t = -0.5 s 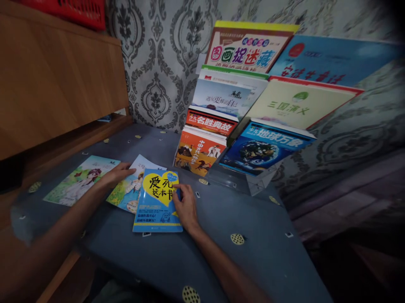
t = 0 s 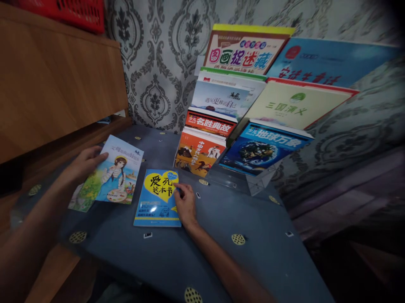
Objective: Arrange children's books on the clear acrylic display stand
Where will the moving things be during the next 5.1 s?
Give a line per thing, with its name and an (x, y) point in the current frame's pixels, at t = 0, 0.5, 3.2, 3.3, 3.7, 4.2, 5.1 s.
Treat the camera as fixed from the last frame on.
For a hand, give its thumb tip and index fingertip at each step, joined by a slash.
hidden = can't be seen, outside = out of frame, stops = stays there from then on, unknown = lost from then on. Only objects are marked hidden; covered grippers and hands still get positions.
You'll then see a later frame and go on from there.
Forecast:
light blue book with girl in blue overalls: (135, 186) (141, 185) (148, 198) (150, 198) (155, 205) (198, 220) (192, 215)
right hand: (175, 190)/(171, 184) (170, 183)/(163, 181) (163, 198)/(165, 184) (164, 197)/(166, 183) (169, 204)/(169, 193) (212, 222)/(209, 210) (169, 189)/(172, 180)

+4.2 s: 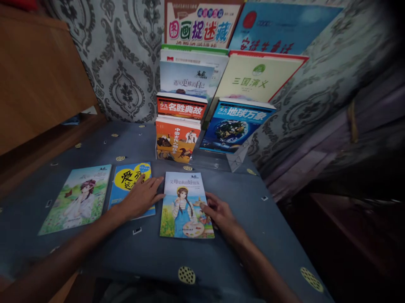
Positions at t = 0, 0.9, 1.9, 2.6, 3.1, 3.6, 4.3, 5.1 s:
left hand: (164, 194)/(164, 181) (164, 201)/(165, 193) (196, 237)/(207, 220) (171, 172)/(176, 172) (170, 175)/(174, 174) (168, 179)/(174, 173) (170, 178)/(166, 172) (170, 213)/(188, 212)
right hand: (197, 204)/(195, 193) (153, 182)/(156, 172) (195, 174)/(187, 168) (171, 191)/(172, 179) (148, 218)/(152, 196) (183, 218)/(186, 199) (184, 219)/(188, 199) (237, 193)/(215, 188)

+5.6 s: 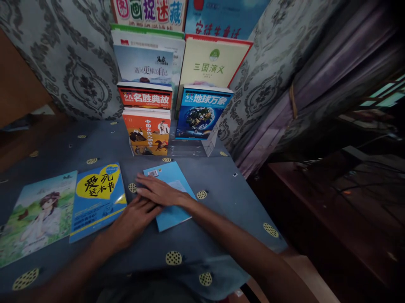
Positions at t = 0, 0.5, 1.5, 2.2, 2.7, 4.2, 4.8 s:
light blue book with girl in blue overalls: (170, 194) (170, 194) (170, 194) (170, 196) (174, 182) (202, 124) (197, 133)
left hand: (148, 212)/(165, 208) (153, 210)/(168, 202) (172, 234)/(185, 213) (154, 200)/(175, 199) (152, 183)/(168, 178) (190, 121)/(187, 114) (186, 130)/(180, 125)
right hand: (133, 193)/(132, 181) (177, 162)/(169, 158) (174, 194)/(171, 179) (181, 231)/(177, 199) (190, 195)/(182, 180) (214, 126)/(212, 125) (210, 133)/(210, 131)

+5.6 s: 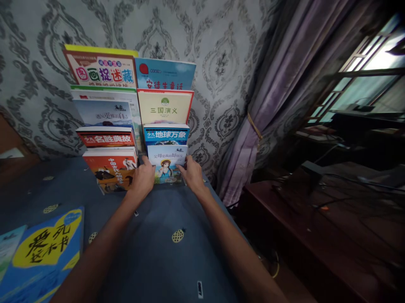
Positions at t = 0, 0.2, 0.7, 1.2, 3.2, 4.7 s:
light blue book with girl in blue overalls: (166, 164) (167, 165) (166, 165) (166, 164) (166, 172) (166, 172)
green book with girl in white dress: (8, 249) (8, 249) (8, 249) (8, 249) (8, 249) outside
left hand: (154, 166)/(147, 162) (154, 166)/(148, 162) (153, 166)/(147, 162) (152, 166)/(146, 160) (74, 249)/(75, 226) outside
right hand: (178, 166)/(182, 163) (178, 166)/(182, 163) (178, 167)/(181, 164) (178, 167)/(181, 164) (181, 180)/(187, 181) (70, 280)/(61, 263)

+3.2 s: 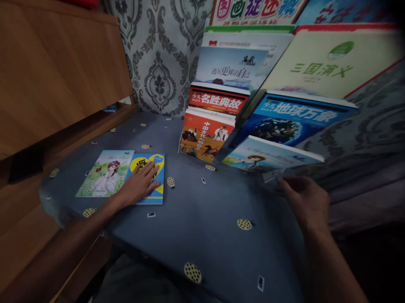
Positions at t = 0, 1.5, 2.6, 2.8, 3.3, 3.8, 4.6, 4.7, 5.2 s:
green book with girl in white dress: (106, 173) (104, 172) (161, 179) (177, 186) (186, 195) stops
left hand: (160, 182)/(160, 167) (105, 161)/(95, 165) (158, 162)/(149, 163) (172, 171)/(165, 170) (174, 185)/(176, 180) (168, 188)/(174, 181) (199, 243)/(217, 231) (198, 249)/(217, 239) (175, 162)/(182, 160)
right hand: (275, 175)/(279, 180) (159, 200)/(155, 186) (189, 187)/(181, 182) (207, 182)/(203, 174) (190, 184)/(186, 178) (184, 172)/(186, 163) (204, 172)/(198, 165) (202, 173)/(197, 165) (171, 189)/(172, 176)

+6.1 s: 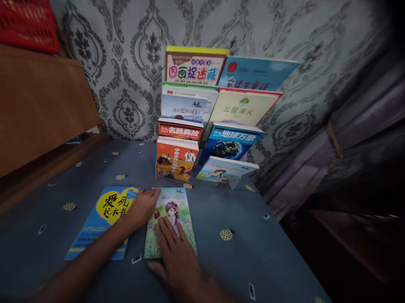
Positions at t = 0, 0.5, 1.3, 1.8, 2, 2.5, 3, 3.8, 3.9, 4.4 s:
left hand: (153, 199)/(161, 195) (155, 197)/(160, 189) (151, 191)/(148, 184) (160, 207)/(157, 193) (157, 200)/(155, 188) (162, 195)/(164, 192) (157, 194)/(164, 195) (164, 196)/(169, 199) stops
right hand: (146, 263)/(152, 226) (167, 243)/(170, 216) (169, 205)/(174, 191) (170, 204)/(174, 191) (170, 205)/(174, 191) (178, 199)/(186, 185) (188, 203)/(180, 199) (188, 207)/(177, 203) stops

